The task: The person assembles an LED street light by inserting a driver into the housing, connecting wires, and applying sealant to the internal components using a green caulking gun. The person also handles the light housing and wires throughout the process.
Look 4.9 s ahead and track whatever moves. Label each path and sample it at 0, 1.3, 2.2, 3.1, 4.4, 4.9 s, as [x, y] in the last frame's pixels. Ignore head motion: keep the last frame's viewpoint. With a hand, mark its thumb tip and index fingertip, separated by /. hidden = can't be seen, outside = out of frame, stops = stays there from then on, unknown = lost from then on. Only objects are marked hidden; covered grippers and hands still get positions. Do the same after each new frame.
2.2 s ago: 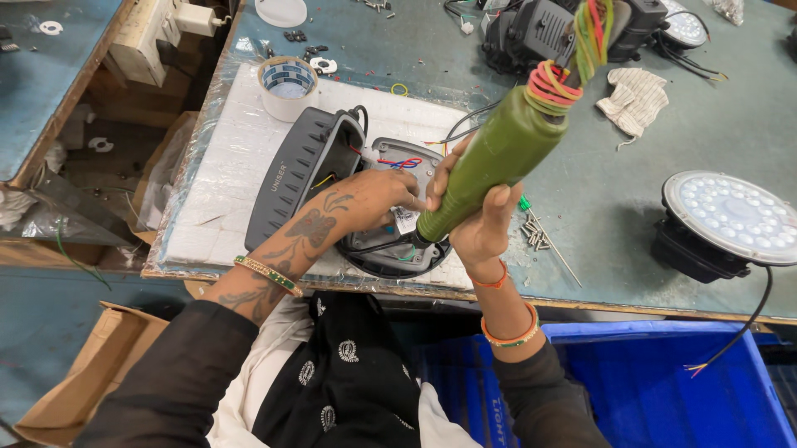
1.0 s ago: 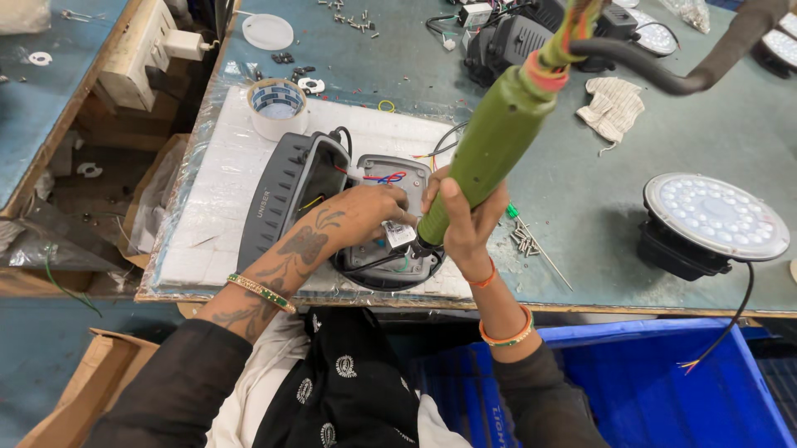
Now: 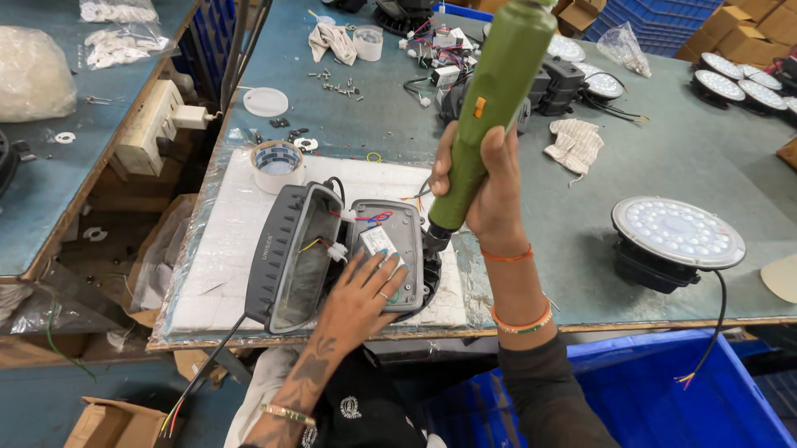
green electric screwdriver: [489, 112] [470, 203] [465, 202] [458, 200] [457, 209] [459, 206]
white LED driver: [379, 245] [379, 245] [379, 245] [382, 264] stops
left hand: [394, 317]/[405, 268] [381, 313]/[387, 304] [378, 311]/[385, 304] [375, 252]/[396, 253] [370, 255]/[397, 251] [370, 272]/[397, 251]
right hand: [505, 132]/[466, 119] [479, 228]/[437, 211] [477, 231]/[435, 209] [465, 226]/[431, 203] [459, 238]/[432, 205] [459, 237]/[434, 207]

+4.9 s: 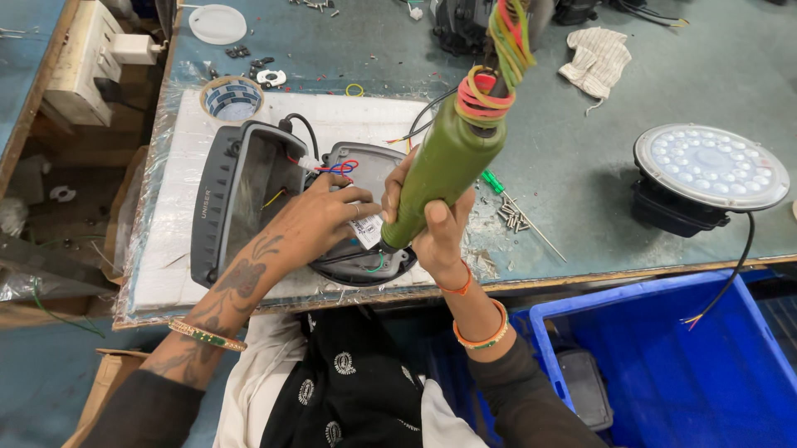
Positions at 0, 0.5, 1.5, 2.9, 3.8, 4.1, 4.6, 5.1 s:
green electric screwdriver: [440, 164] [449, 184] [475, 69] hidden hidden hidden hidden hidden
left hand: [350, 236]/[379, 211] [352, 239]/[378, 207] [346, 238]/[372, 210] [340, 237]/[369, 206] [339, 234]/[363, 207] [340, 233]/[364, 206] [337, 227]/[363, 202] [331, 224]/[365, 206]
right hand: [438, 208]/[410, 164] [434, 229]/[416, 175] [459, 89]/[466, 55] [380, 254]/[384, 227] [382, 251]/[386, 238] [381, 250]/[389, 235] [381, 250]/[390, 240] [381, 250]/[387, 245]

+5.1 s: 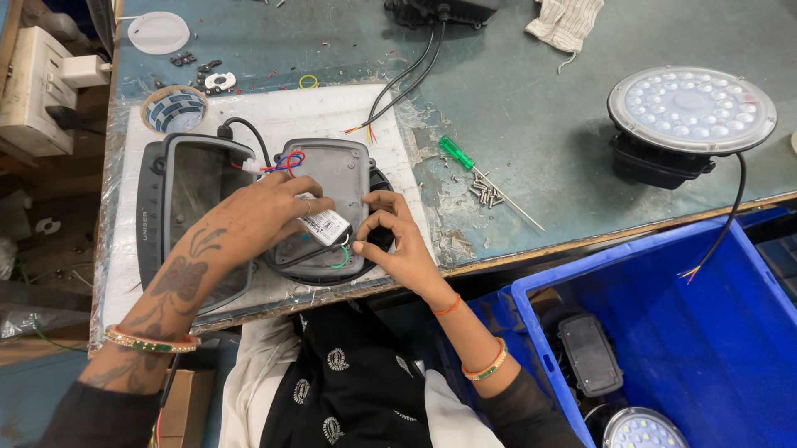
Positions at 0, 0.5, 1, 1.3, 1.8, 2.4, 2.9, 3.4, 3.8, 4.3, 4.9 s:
white LED driver: [320, 221] [319, 221] [315, 221] [320, 231] [332, 219] [337, 219] [337, 220] [337, 219] [335, 221] [328, 227] [338, 232]
round black lamp with grey base plate: [325, 212] [324, 210] [325, 215] [331, 230] [331, 229] [329, 232] [331, 229] [334, 227] stops
left hand: [300, 230]/[333, 206] [299, 230]/[335, 201] [276, 219]/[329, 199] [259, 281]/[268, 252] [352, 285]/[323, 270] [322, 277]/[324, 267] [324, 275]/[333, 270] [367, 283]/[325, 259] [369, 285]/[327, 247] [364, 284]/[330, 238] [378, 300]/[321, 199]
right hand: [355, 249]/[362, 243] [355, 250]/[363, 246] [355, 252]/[365, 241] [353, 222]/[358, 208] [310, 221]/[320, 186] [317, 218]/[319, 186] [318, 219]/[317, 185] [316, 220]/[321, 185] [313, 224]/[318, 196] [325, 219]/[304, 192] [334, 216]/[317, 191]

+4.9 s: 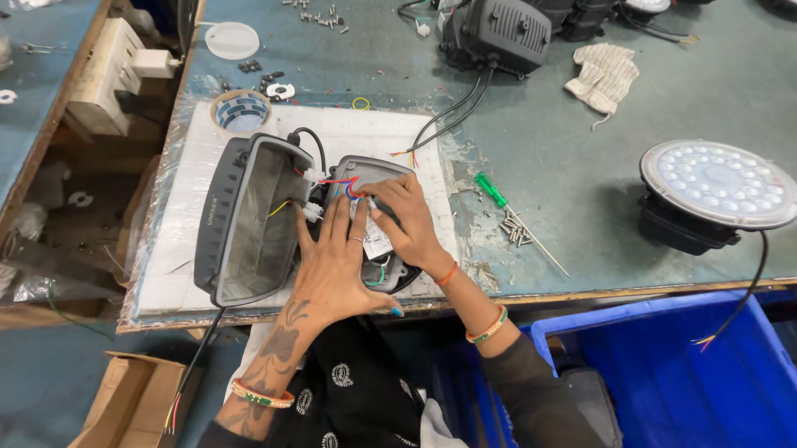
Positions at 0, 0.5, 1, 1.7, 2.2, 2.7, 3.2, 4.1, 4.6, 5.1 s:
left hand: [395, 303]/[359, 198] [387, 288]/[366, 200] [373, 267]/[365, 203] [370, 268]/[376, 211] [370, 261]/[371, 212] [363, 254]/[376, 227] [366, 256]/[378, 230] [365, 254]/[378, 231] [364, 251]/[377, 230] [360, 257]/[374, 234]
right hand: [371, 214]/[360, 189] [374, 210]/[359, 187] [380, 247]/[372, 197] [388, 254]/[382, 218] [388, 261]/[358, 178] [384, 261]/[362, 183] [385, 264]/[362, 190] stops

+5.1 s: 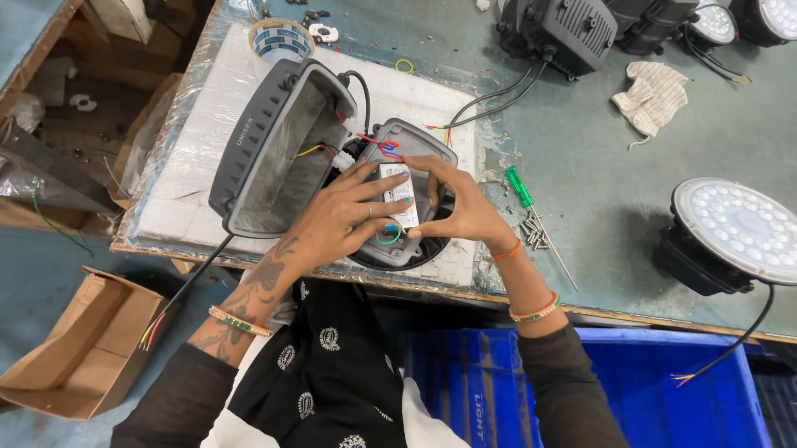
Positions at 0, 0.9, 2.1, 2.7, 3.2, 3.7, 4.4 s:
green electric screwdriver: hidden hidden hidden hidden outside [537, 6] [549, 238]
left hand: [388, 227]/[408, 206] [387, 269]/[408, 208] [405, 239]/[424, 190] [404, 224]/[422, 182] [405, 222]/[422, 197] stops
right hand: [410, 241]/[404, 160] [402, 279]/[408, 165] [408, 277]/[421, 163] [406, 280]/[441, 151] outside unknown

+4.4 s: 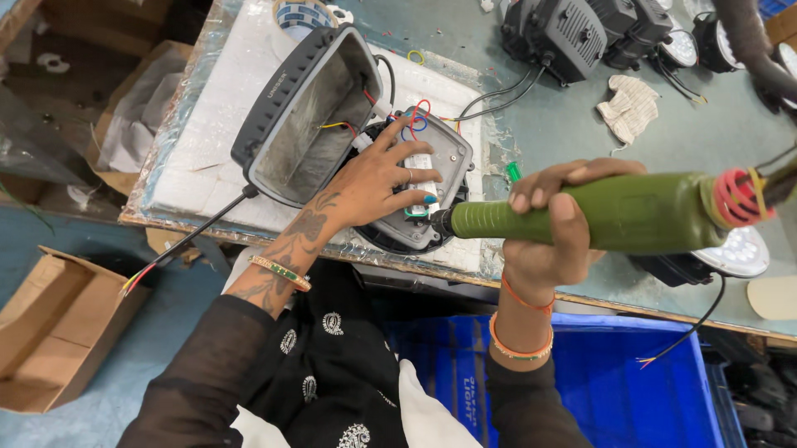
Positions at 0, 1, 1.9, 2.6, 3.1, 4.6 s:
green electric screwdriver: [598, 214] [568, 194] [531, 204] [625, 136] [644, 123] [579, 161]
right hand: [564, 197]/[584, 181] [517, 183]/[545, 170] [485, 204]/[515, 172] [696, 143]/[616, 118] [697, 152]/[616, 109] [584, 200]/[554, 134]

